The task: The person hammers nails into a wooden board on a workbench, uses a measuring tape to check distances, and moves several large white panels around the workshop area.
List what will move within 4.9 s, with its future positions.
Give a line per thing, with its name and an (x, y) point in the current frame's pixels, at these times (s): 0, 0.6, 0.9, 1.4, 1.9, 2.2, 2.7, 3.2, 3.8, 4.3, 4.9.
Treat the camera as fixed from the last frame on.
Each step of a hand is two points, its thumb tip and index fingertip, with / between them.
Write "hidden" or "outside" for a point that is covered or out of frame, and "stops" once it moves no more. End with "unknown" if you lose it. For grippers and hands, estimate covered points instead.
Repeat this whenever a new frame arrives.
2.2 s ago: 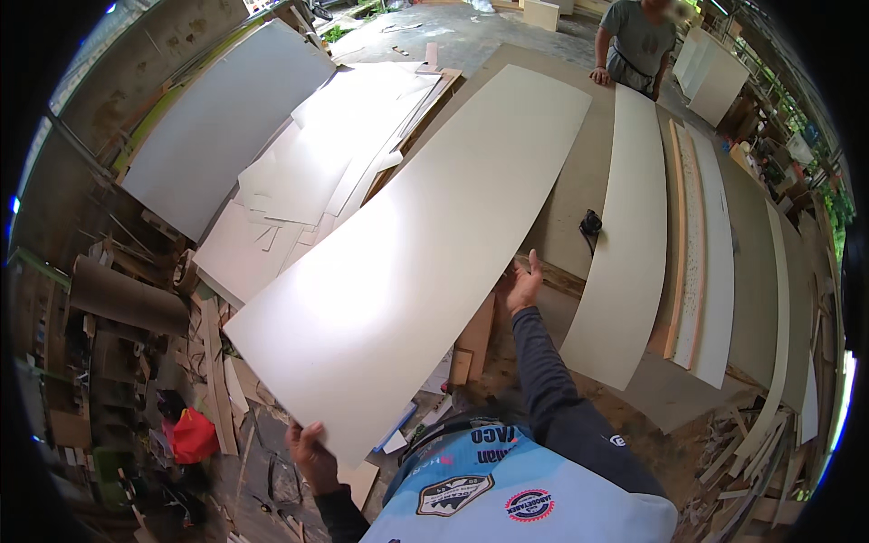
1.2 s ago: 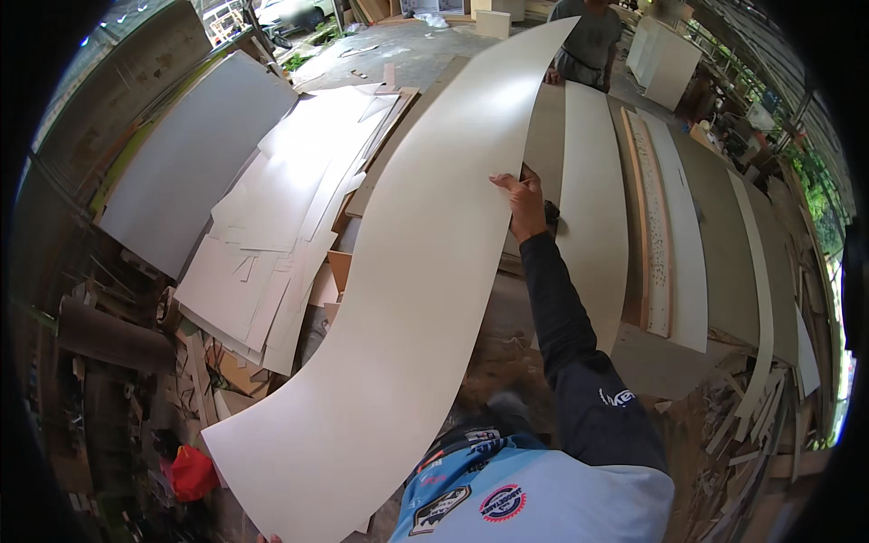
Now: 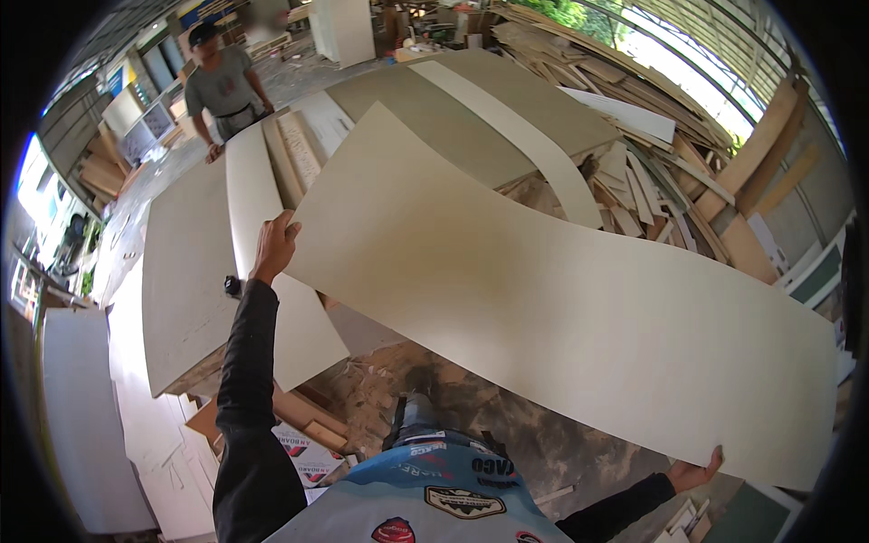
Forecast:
wide white laminate sheet: (530, 299) (657, 235) (682, 144) (638, 137) (465, 154) (485, 268) (515, 324) (528, 310) (518, 313) (499, 308) (483, 284)
left hand: (296, 225)/(291, 215) (381, 195)/(368, 183) (619, 190)/(606, 129) (622, 20)/outside (262, 501)/(193, 479) outside outside (689, 495)/(670, 518) (693, 483)/(679, 498) (696, 468)/(682, 480) (695, 453)/(681, 465)
right hand: (717, 449)/(719, 435) (795, 272)/(796, 265) (778, 139)/(773, 128) (671, 45)/(662, 36) (597, 200)/(565, 155) (583, 288)/(578, 288) (606, 322)/(608, 320) (594, 303)/(582, 298) (471, 224)/(470, 207) (459, 218)/(458, 203) (448, 211)/(447, 200)

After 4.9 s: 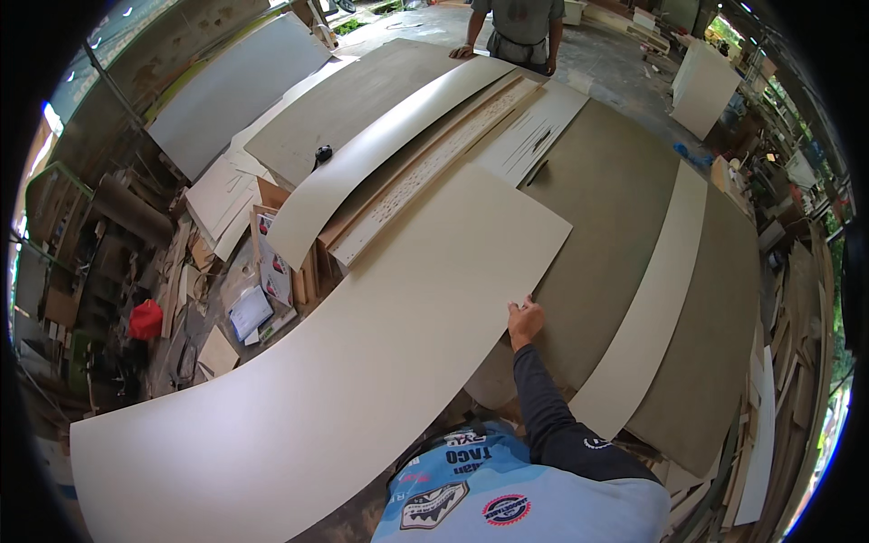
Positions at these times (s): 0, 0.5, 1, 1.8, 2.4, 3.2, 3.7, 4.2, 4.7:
wide white laminate sheet: (373, 367) (386, 348) (397, 337) (402, 327) (405, 324) (414, 309) (424, 287) (427, 281) (444, 261)
left hand: outside/(222, 542) outside/(220, 538) outside/(209, 529) (236, 540)/(234, 526) (256, 526)/(255, 514) (275, 512)/(276, 503) (279, 509)/(279, 500) (294, 508)/(293, 502) (325, 490)/(324, 478)
right hand: (508, 305)/(526, 299) (517, 294)/(534, 289) (523, 286)/(538, 283) (538, 268)/(556, 256) (538, 252)/(556, 249) (541, 252)/(553, 235) (553, 230)/(563, 214) (537, 258)/(553, 240) (545, 249)/(558, 233)

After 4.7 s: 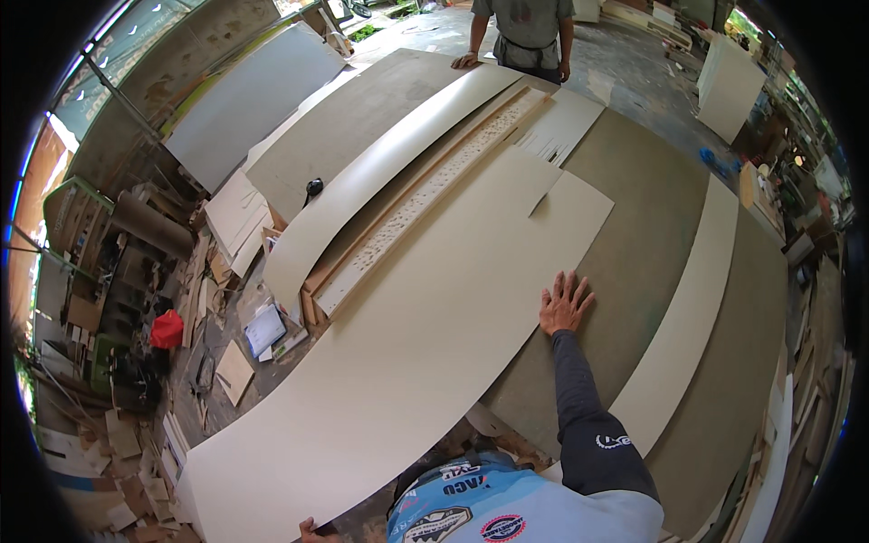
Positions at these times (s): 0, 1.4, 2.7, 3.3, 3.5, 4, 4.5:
wide white laminate sheet: (428, 312) (444, 287) (482, 251) (477, 245) (480, 243) (487, 237) (497, 227)
left hand: (308, 517)/(309, 506) (397, 455)/(407, 447) (482, 375)/(503, 373) (373, 437)/(375, 435) (380, 430)/(380, 425) (387, 405)/(387, 402) (408, 378)/(412, 377)
right hand: (545, 291)/(562, 272) (518, 338)/(538, 315) (532, 314)/(552, 295) (533, 314)/(551, 294) unknown

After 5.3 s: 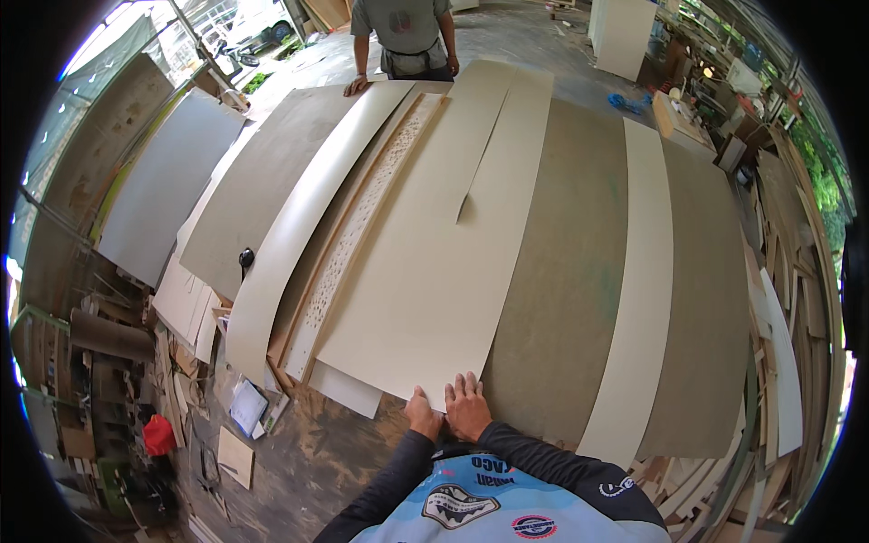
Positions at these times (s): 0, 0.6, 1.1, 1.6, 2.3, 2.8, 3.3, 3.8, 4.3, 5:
wide white laminate sheet: (441, 217) (453, 198) (473, 179) (482, 169) (457, 150) (459, 141) (443, 117) (321, 141) (311, 217) (329, 225)
white laminate strip: hidden hidden hidden hidden (515, 161) (513, 159) (538, 191) (559, 237) (558, 253) (549, 304)
left hand: (414, 389)/(423, 384) (365, 370)/(393, 332) (382, 318)/(404, 279) (398, 271)/(422, 232) (415, 234)/(437, 199) (419, 227)/(438, 195) (399, 152)/(409, 135) (234, 215)/(251, 185) (204, 364)/(207, 342) (249, 379)/(235, 357)
right hand: (448, 418)/(448, 384) (462, 401)/(458, 372) (486, 351)/(480, 321) (502, 291)/(495, 269) (509, 242)/(509, 232) (510, 234)/(515, 229) (553, 319)/(552, 301) (561, 404)/(561, 382) (554, 412)/(557, 391) (561, 474)/(566, 465)

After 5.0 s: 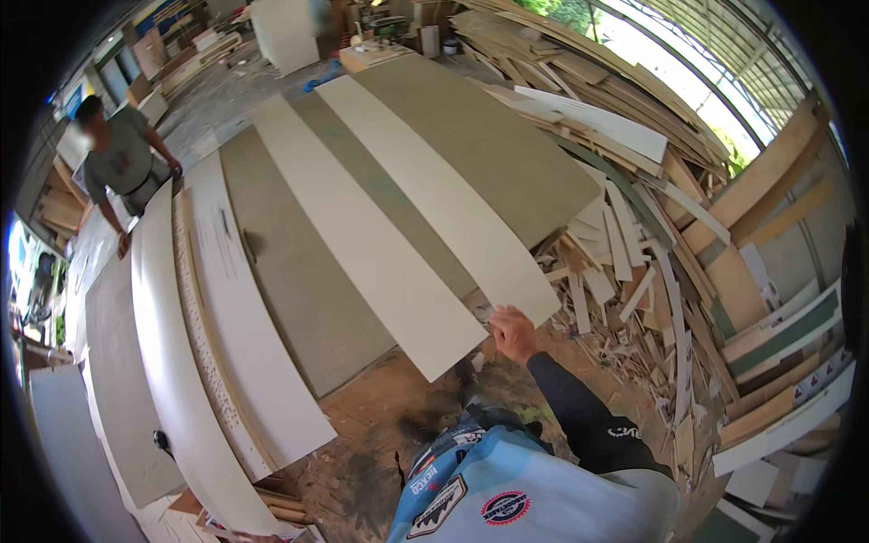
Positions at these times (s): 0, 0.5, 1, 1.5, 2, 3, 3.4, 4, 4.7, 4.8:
white laminate strip: (350, 238) (350, 238) (368, 210) (421, 200) (433, 195) (433, 197) (436, 225) (460, 285) (483, 308) (489, 305)
narrow white laminate strip: (432, 190) (432, 190) (432, 190) (432, 190) (429, 194) (412, 206) (412, 229) (429, 274) (437, 311) (442, 311)
left hand: (258, 530)/(231, 525) (373, 412)/(357, 409) (408, 343)/(407, 342) (474, 323)/(461, 323) (490, 331)/(465, 329) (486, 343)/(460, 332) (483, 384)/(480, 376) (520, 424)/(510, 427) (570, 462)/(548, 468) (578, 442)/(555, 445)
right hand: (501, 324)/(496, 316) (552, 224)/(561, 228) (525, 264)/(524, 269) (522, 266)/(507, 278) (508, 287)/(507, 281) (513, 290)/(505, 273) (510, 330)/(497, 317) (522, 364)/(517, 371) (492, 330)/(484, 336) (500, 335)/(494, 341)

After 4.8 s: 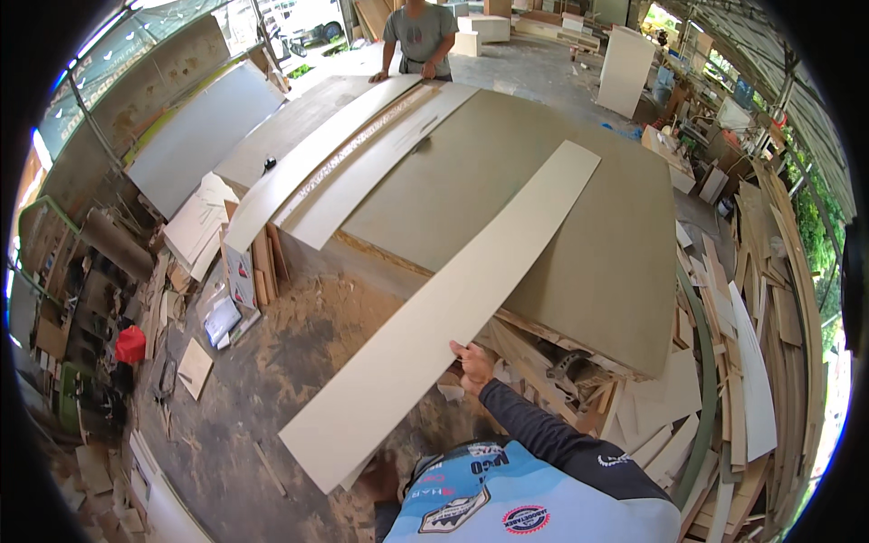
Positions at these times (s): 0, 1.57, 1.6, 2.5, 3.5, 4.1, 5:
white laminate strip: (459, 299) (426, 417) (419, 423) outside (184, 488) (145, 391) (120, 330)
narrow white laminate strip: (463, 304) hidden hidden hidden hidden (78, 356) hidden
left hand: (372, 461)/(366, 440) outside outside outside outside (124, 465)/(127, 465) (96, 401)/(97, 403)
right hand: (453, 344)/(447, 343) (499, 340)/(493, 337) (496, 345)/(490, 342) (315, 473)/(313, 465) (197, 414)/(198, 412) (186, 344)/(186, 343) (147, 294)/(148, 294)

